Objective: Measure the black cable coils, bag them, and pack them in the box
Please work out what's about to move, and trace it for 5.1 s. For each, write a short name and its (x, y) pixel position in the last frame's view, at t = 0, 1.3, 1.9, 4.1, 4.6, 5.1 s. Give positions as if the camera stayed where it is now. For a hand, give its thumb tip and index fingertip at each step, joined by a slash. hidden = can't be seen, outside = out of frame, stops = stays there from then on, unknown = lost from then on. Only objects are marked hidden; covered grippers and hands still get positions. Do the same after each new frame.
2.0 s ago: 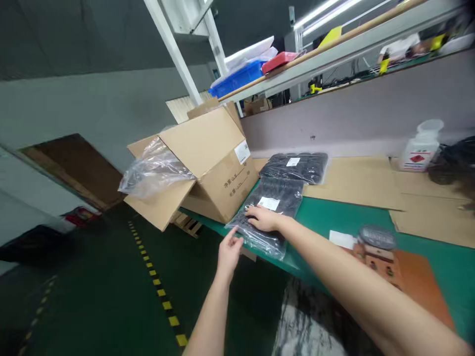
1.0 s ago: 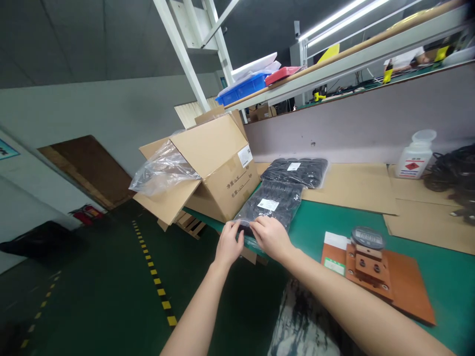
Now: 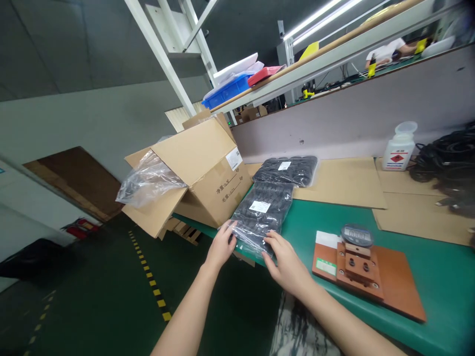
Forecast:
black cable coil: hidden hidden hidden (349, 190) (346, 205) (346, 201)
left hand: (234, 235)/(238, 222) (234, 229)/(234, 218) (232, 235)/(229, 227) (257, 277)/(257, 272) (251, 241)/(241, 225) (259, 237)/(248, 219)
right hand: (266, 253)/(263, 242) (267, 252)/(263, 242) (267, 251)/(264, 241) (353, 173)/(359, 172) (366, 193)/(369, 185) (349, 209)/(347, 198)

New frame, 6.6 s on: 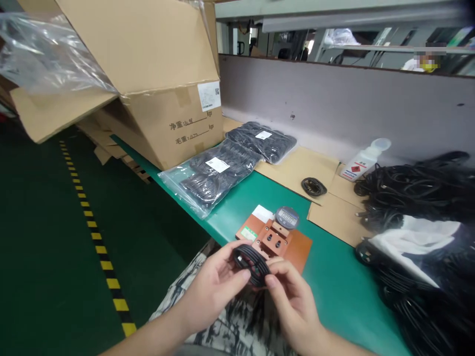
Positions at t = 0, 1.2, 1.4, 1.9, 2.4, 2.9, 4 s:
black cable coil: (250, 265) (245, 286) (246, 291) (247, 284) (246, 288) (238, 290) (250, 254)
left hand: (252, 268)/(255, 245) (253, 290)/(261, 288) (255, 295)/(263, 278) (259, 318)/(252, 264) (259, 302)/(256, 267) (251, 298)/(250, 279) (265, 255)/(260, 250)
right hand: (270, 278)/(265, 282) (263, 282)/(251, 275) (259, 291)/(251, 292) (256, 285)/(252, 287) (261, 290)/(252, 298) (261, 284)/(253, 294) (257, 283)/(264, 292)

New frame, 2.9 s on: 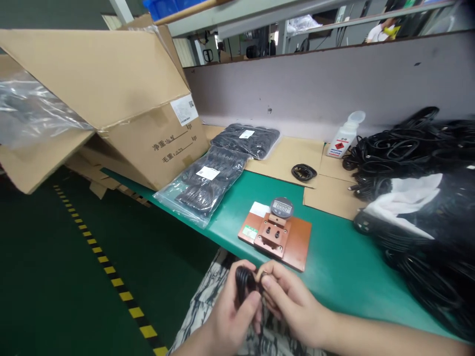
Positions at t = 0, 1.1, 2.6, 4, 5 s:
black cable coil: (246, 289) (252, 252) (253, 247) (256, 280) (253, 275)
left hand: (258, 293)/(257, 275) (265, 249)/(261, 245) (270, 243)/(261, 249) (257, 269)/(265, 280) (268, 282)/(265, 269)
right hand: (264, 277)/(261, 289) (261, 278)/(270, 284) (258, 288)/(270, 290) (265, 274)/(259, 256) (268, 266)/(256, 257)

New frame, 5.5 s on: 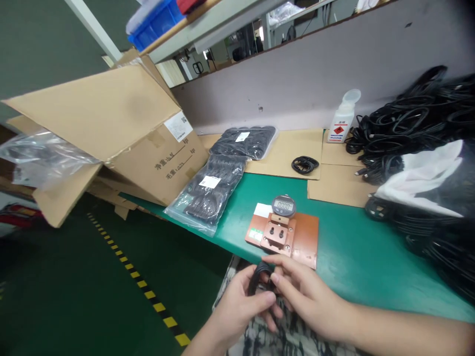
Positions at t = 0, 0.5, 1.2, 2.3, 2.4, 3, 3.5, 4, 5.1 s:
black cable coil: (260, 280) (258, 287) (269, 297) (262, 283) (260, 283) (256, 275) (258, 267) (258, 263) (260, 261)
left hand: (277, 295)/(276, 279) (274, 305)/(269, 289) (287, 332)/(262, 262) (272, 280)/(277, 277) (271, 280)/(276, 282) (267, 269)/(263, 258) (268, 261)/(267, 251) (271, 258)/(267, 247) (271, 256)/(266, 240)
right hand: (270, 274)/(262, 263) (271, 273)/(271, 278) (270, 280)/(274, 289) (281, 274)/(279, 287) (280, 273)/(279, 286) (281, 286)/(260, 259) (279, 285)/(263, 250) (278, 279)/(265, 245) (278, 277)/(263, 248)

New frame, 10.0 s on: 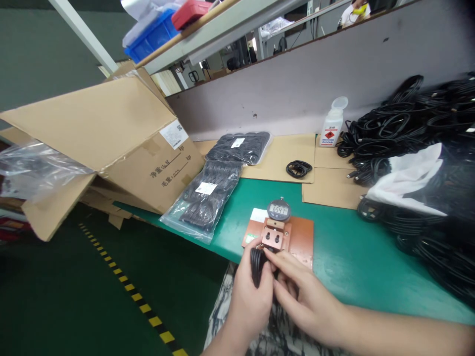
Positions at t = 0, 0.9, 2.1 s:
black cable coil: (258, 266) (258, 266) (257, 300)
left hand: (266, 260)/(263, 241) (266, 259)/(263, 241) (249, 268)/(276, 275)
right hand: (275, 281)/(260, 251) (276, 281)/(261, 251) (269, 282)/(264, 278)

